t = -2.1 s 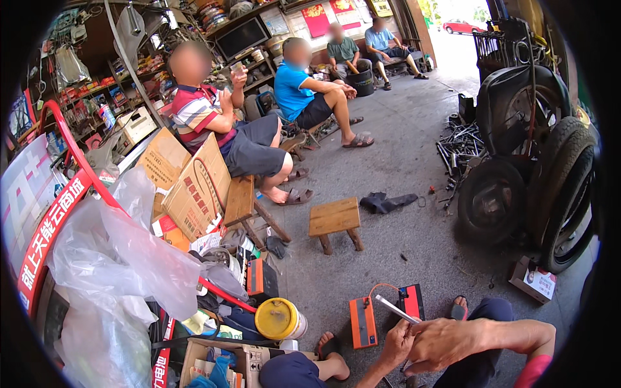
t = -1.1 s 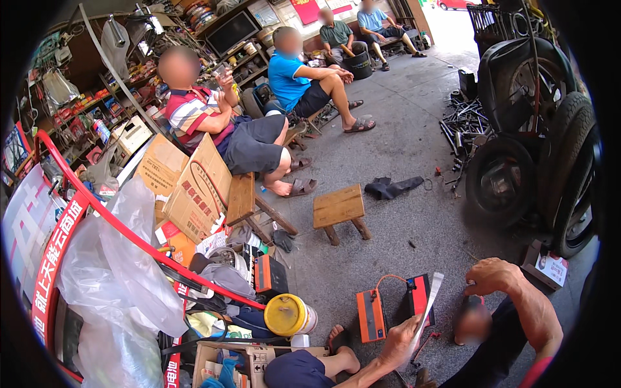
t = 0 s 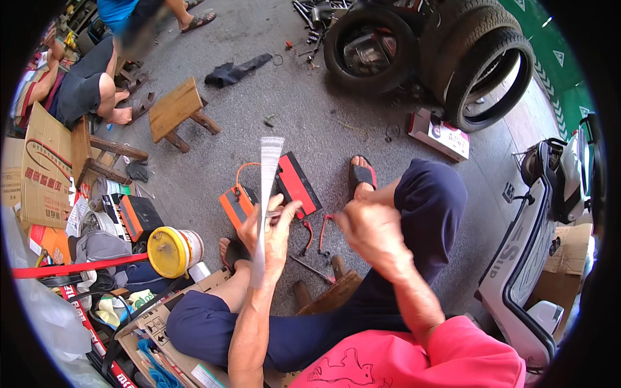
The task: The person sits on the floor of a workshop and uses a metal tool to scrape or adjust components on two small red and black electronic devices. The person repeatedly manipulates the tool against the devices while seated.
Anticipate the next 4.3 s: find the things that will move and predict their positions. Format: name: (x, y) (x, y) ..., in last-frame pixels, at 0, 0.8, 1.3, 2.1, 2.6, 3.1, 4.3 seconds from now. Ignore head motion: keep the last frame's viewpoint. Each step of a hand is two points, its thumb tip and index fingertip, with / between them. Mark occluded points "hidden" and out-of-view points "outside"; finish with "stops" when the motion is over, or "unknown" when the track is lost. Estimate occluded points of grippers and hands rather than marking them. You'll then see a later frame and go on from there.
metal T-handle socket wrench: (266, 209) (274, 207) (266, 236) (142, 221) (202, 238) (217, 238) (221, 227)
small battery terminal bolt: hidden hidden hidden (279, 206) (257, 219) (253, 224) hidden
left hand: (295, 205)/(284, 199) (293, 210)/(283, 200) (279, 199)/(290, 201) (128, 181)/(158, 190) (227, 216)/(235, 220) (247, 223)/(253, 225) (240, 210)/(246, 219)
right hand: (341, 217)/(355, 224) (298, 212)/(298, 209) (298, 214)/(297, 208) (284, 203)/(277, 198) (266, 217)/(253, 212) (261, 228)/(257, 219) (301, 203)/(302, 198)

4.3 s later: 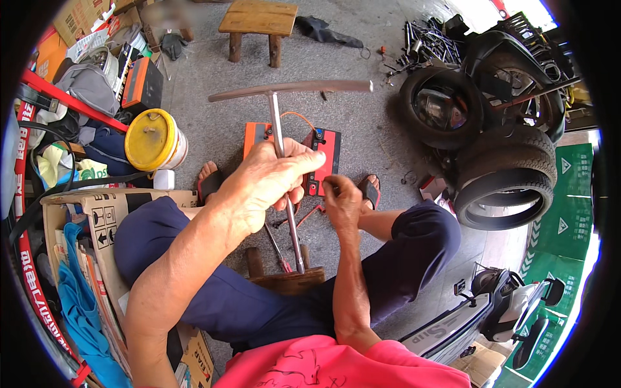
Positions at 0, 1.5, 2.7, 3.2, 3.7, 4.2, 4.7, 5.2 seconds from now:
metal T-handle socket wrench: (281, 155) (207, 118) (197, 116) (190, 117) (125, 36) outside (105, 48) (113, 64)
left hand: (323, 154)/(312, 165) (235, 76)/(231, 88) (226, 74)/(224, 86) (220, 78)/(217, 89) (197, 61)/(203, 67) (164, 69)/(184, 63) (170, 71)/(183, 70) (176, 71)/(187, 74)
right hand: (325, 183)/(328, 179) (311, 184)/(319, 188) (314, 180)/(320, 188) (271, 166)/(281, 170) (252, 157)/(256, 128) (289, 140)/(298, 119) (278, 154)/(283, 139) (266, 180)/(267, 170)

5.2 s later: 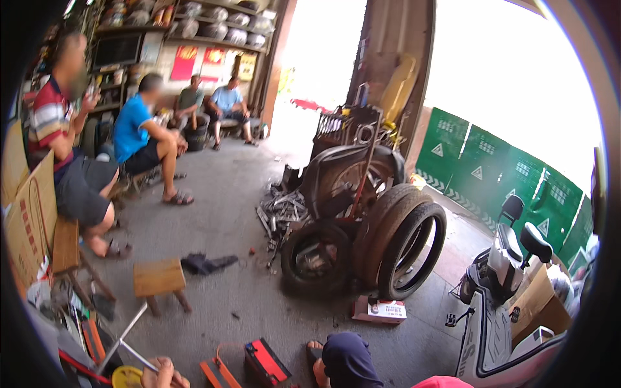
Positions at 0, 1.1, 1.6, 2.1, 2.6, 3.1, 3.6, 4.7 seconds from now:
metal T-handle socket wrench: (144, 362) (156, 378) (153, 376) (151, 372) (153, 372) (155, 373) (156, 373) (167, 381)
left hand: (177, 363)/(177, 362) (152, 358)/(154, 363) (157, 359)/(158, 365) (164, 358)/(165, 361) (164, 358)/(167, 360) (166, 359)/(167, 363) (168, 359)/(170, 362) (168, 361)/(167, 366)
right hand: outside outside outside outside outside outside outside (287, 383)/(295, 361)

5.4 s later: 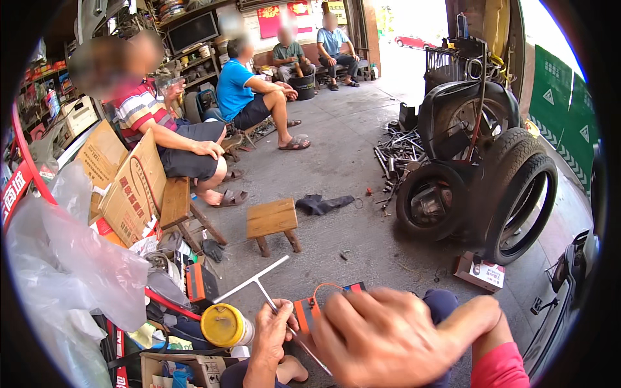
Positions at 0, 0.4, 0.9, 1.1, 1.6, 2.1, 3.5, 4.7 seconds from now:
metal T-handle socket wrench: (277, 310) (336, 281) (348, 270) (343, 284) (317, 305) (315, 311) (313, 327) (308, 326)
left hand: (288, 302)/(288, 305) (348, 292)/(340, 306) (343, 288)/(337, 289) (342, 303)/(336, 305) (331, 323)/(330, 322) (317, 334)/(316, 334) (326, 337)/(324, 328) (323, 328)/(321, 322)
right hand: (332, 332)/(336, 314) (326, 284)/(339, 277) (349, 261)/(358, 263) (343, 276)/(351, 276) (328, 306)/(329, 300) (332, 315)/(329, 305) (319, 303)/(322, 295) (329, 312)/(329, 306)

